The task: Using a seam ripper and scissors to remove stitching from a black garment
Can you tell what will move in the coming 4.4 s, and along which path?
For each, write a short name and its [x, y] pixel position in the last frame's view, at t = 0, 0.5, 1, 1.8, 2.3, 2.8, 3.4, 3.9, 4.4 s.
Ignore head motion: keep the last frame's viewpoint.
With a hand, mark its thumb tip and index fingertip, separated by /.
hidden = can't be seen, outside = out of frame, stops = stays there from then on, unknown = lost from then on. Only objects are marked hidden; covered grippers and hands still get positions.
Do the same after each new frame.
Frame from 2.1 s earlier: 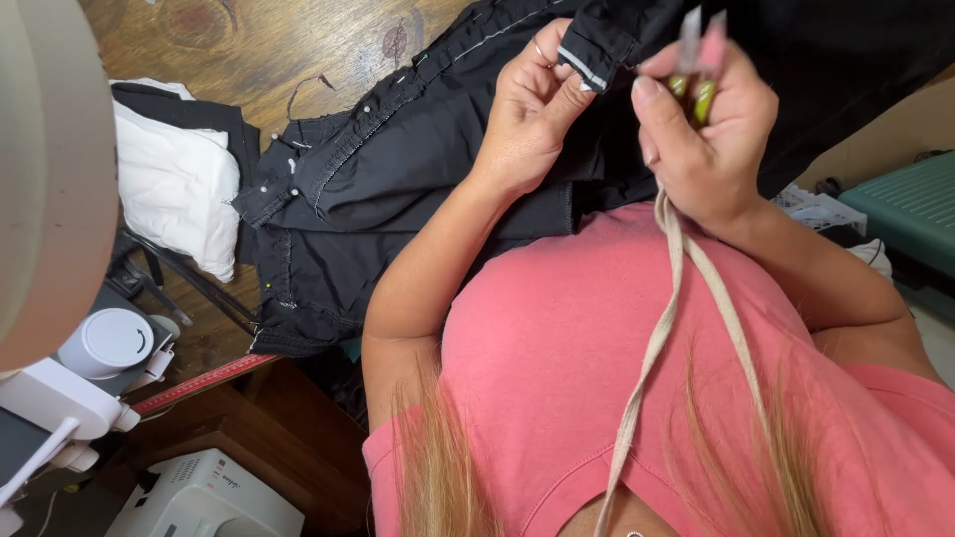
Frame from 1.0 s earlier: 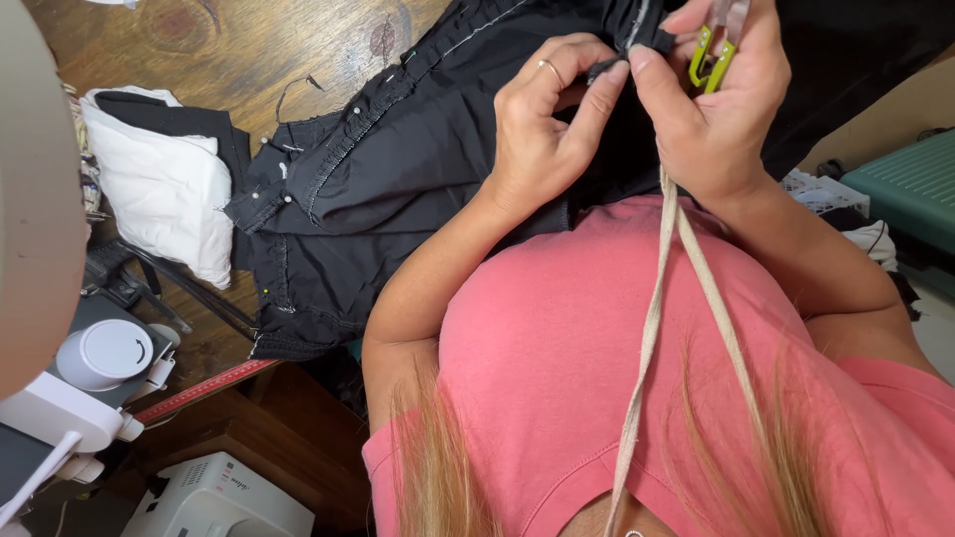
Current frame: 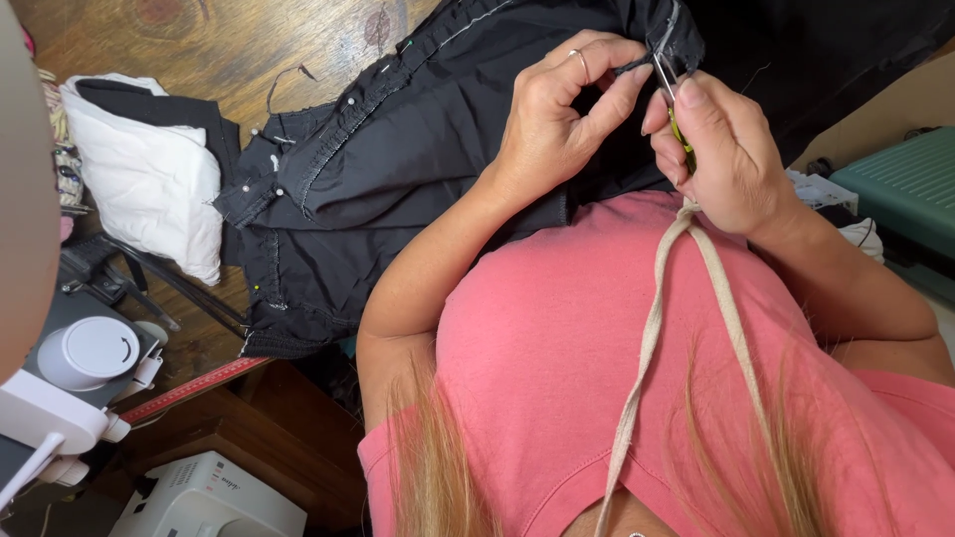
yellow-green thread snips: [676, 113] [674, 109] [689, 126] [697, 124] [672, 122] [678, 124] [676, 125] [723, 62] [724, 48]
left hand: [643, 73]/[647, 58] [641, 83]/[645, 57] [640, 80]/[648, 61] [631, 71]/[644, 68] [640, 77]/[645, 62] [644, 83]/[651, 59] [642, 84]/[653, 65] [637, 85]/[645, 81] [631, 83]/[634, 89]
right hand: [687, 83]/[652, 126] [668, 78]/[658, 126] [684, 77]/[663, 129] [694, 74]/[665, 136] [671, 82]/[652, 130] [676, 77]/[659, 130] [676, 78]/[656, 132] [679, 65]/[690, 79] [683, 34]/[692, 73]

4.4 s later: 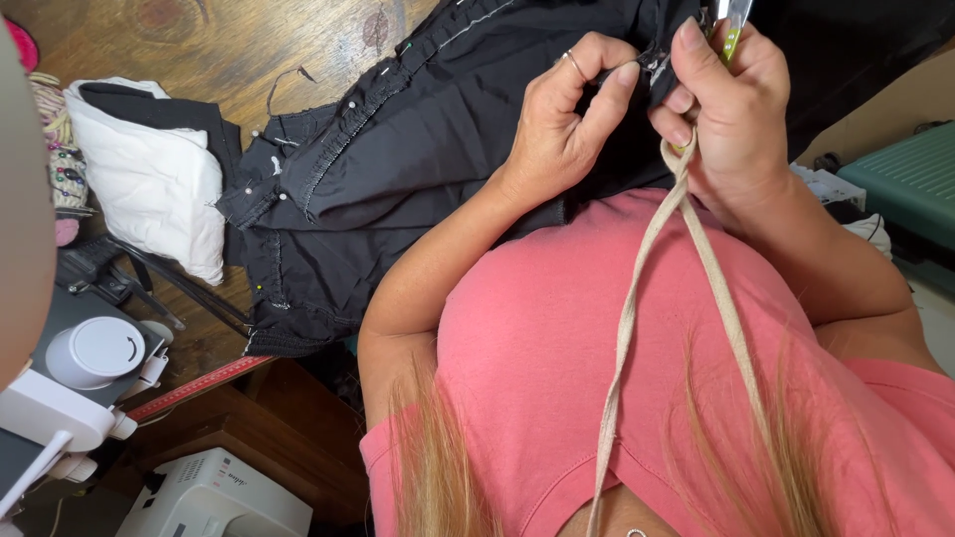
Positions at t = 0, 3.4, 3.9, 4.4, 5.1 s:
black garment: [480, 122] [480, 116] [428, 152] [426, 164] [419, 173]
yellow-green thread snips: [727, 37] [600, 120] stops
left hand: [630, 73]/[634, 79] [419, 85]/[388, 83] outside [457, 12]/outside outside/[431, 20]

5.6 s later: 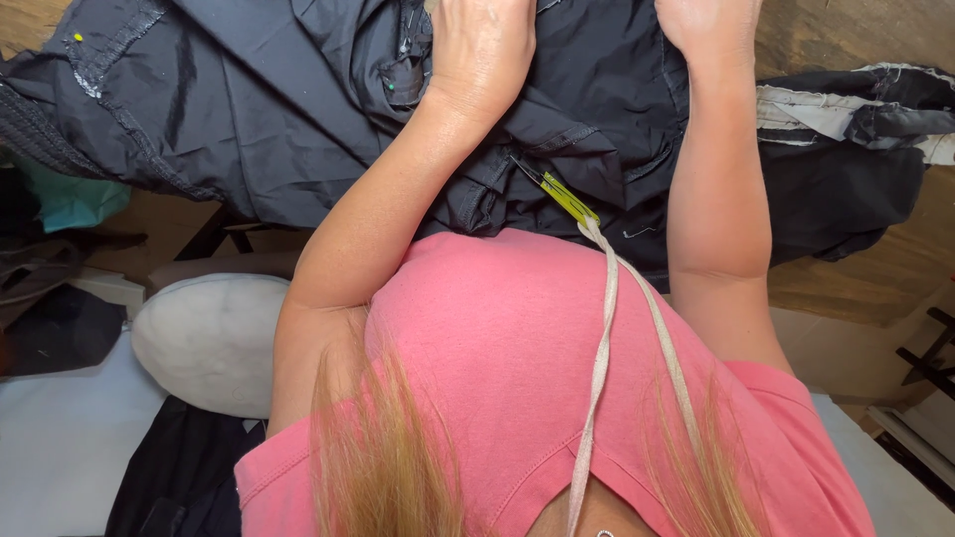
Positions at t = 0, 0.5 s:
right hand: [639, 93]/[646, 89] [663, 78]/[671, 79]

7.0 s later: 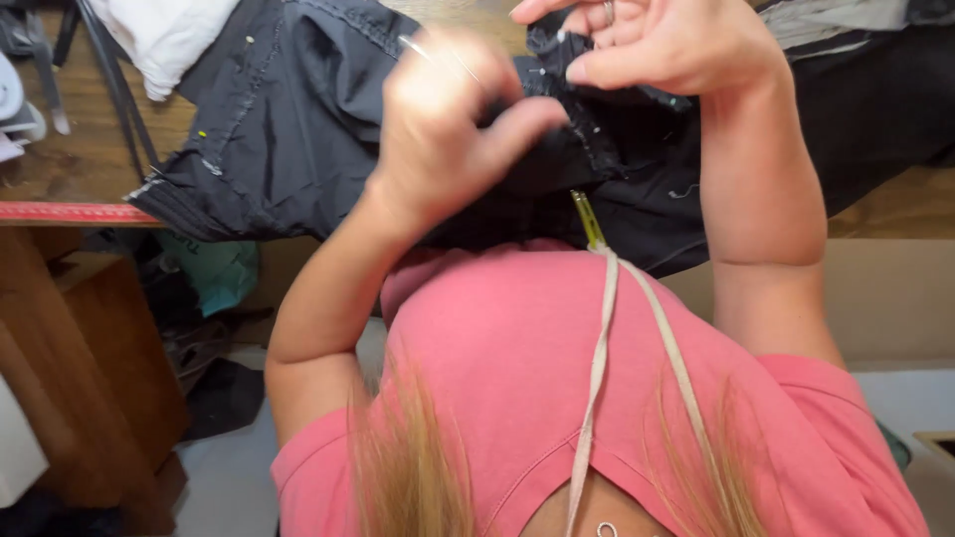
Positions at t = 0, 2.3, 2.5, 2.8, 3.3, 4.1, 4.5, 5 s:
black garment: [567, 149] [488, 137] [491, 128] [509, 115] [497, 119] stops
yellow-green thread snips: [588, 219] [588, 219] [588, 219] [567, 237] [584, 94] [565, 84] [562, 92] [564, 96]
left hand: [565, 103]/[504, 106] [525, 61]/[530, 35] [530, 45]/[533, 40] [525, 18]/[476, 43] [523, 23]/[500, 48] [530, 48]/[537, 41] [533, 55]/[541, 48] [534, 54]/[542, 49]

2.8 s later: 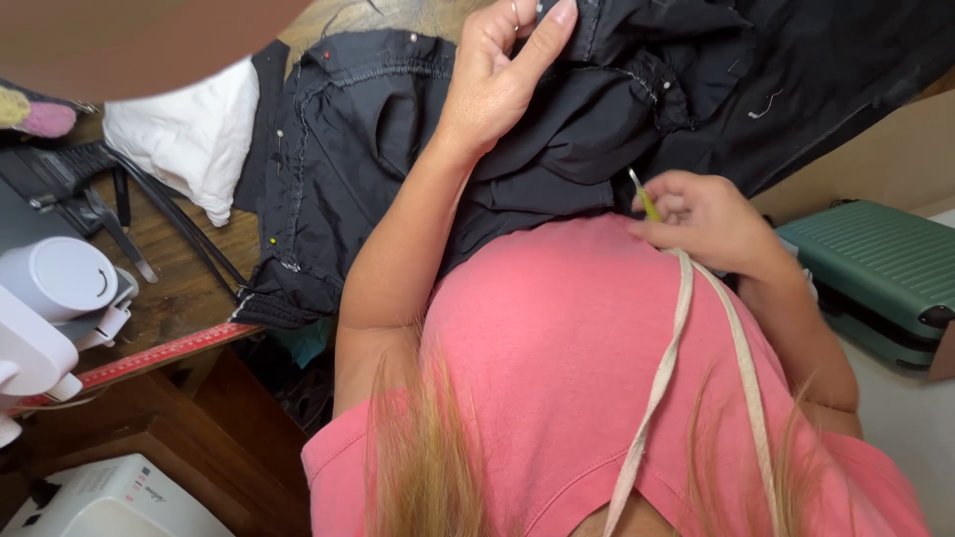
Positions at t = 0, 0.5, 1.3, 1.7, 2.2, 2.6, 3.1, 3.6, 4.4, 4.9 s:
black garment: [575, 119] [560, 127] [556, 138] [558, 136] [559, 133] [565, 134] [576, 130] [581, 143] [583, 137] [569, 143]
yellow-green thread snips: [648, 204] [643, 59] [618, 56] [617, 66] [621, 69] [622, 72] [726, 10] [675, 20] [662, 57] [654, 79]
left hand: [566, 9]/[514, 55] [563, 15]/[542, 50] [576, 38]/[578, 24] [581, 43]/[584, 30] [584, 43]/[590, 33] [584, 47]/[590, 37] [579, 42]/[581, 24] [601, 60]/[606, 38] [577, 44]/[592, 47] [565, 31]/[566, 20]
right hand: [636, 230]/[640, 211] [629, 58]/[617, 81] [606, 55]/[593, 83] [608, 53]/[595, 92] [617, 56]/[604, 100] [619, 52]/[609, 101] outside/[681, 6] [614, 12]/[625, 34] unknown

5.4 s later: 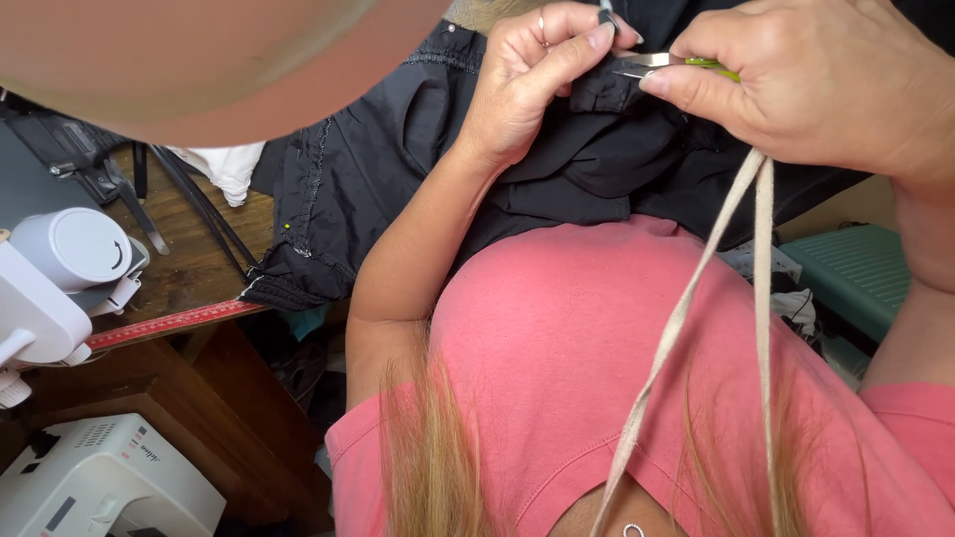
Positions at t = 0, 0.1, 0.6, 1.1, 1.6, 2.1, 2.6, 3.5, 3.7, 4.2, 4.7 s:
black garment: [589, 149] [587, 148] [583, 152] [584, 144] [606, 129] [626, 163] [593, 152] [618, 146] [619, 144] [631, 148] [640, 153]
yellow-green thread snips: [686, 66] [683, 62] [674, 71] [746, 121] [713, 31] [701, 72] [722, 22] [723, 93] [725, 93] [714, 92] [724, 96]
left hand: [607, 35]/[629, 43] [609, 37]/[633, 45] [608, 27]/[642, 35] [473, 11]/[463, 41] [594, 38]/[592, 26] [634, 46]/[631, 32] [638, 47]/[629, 53] [670, 35]/[663, 43] [670, 38]/[665, 43] [673, 38]/[668, 39] [678, 39]/[668, 45]
right hand: [656, 81]/[702, 72] [648, 78]/[694, 71] [639, 76]/[675, 64] [706, 123]/[713, 94] [656, 38]/[677, 53] [663, 43]/[662, 45] [679, 24]/[679, 32] [723, 58]/[690, 109] [724, 64]/[693, 115] [711, 57]/[687, 107] [698, 56]/[703, 104]

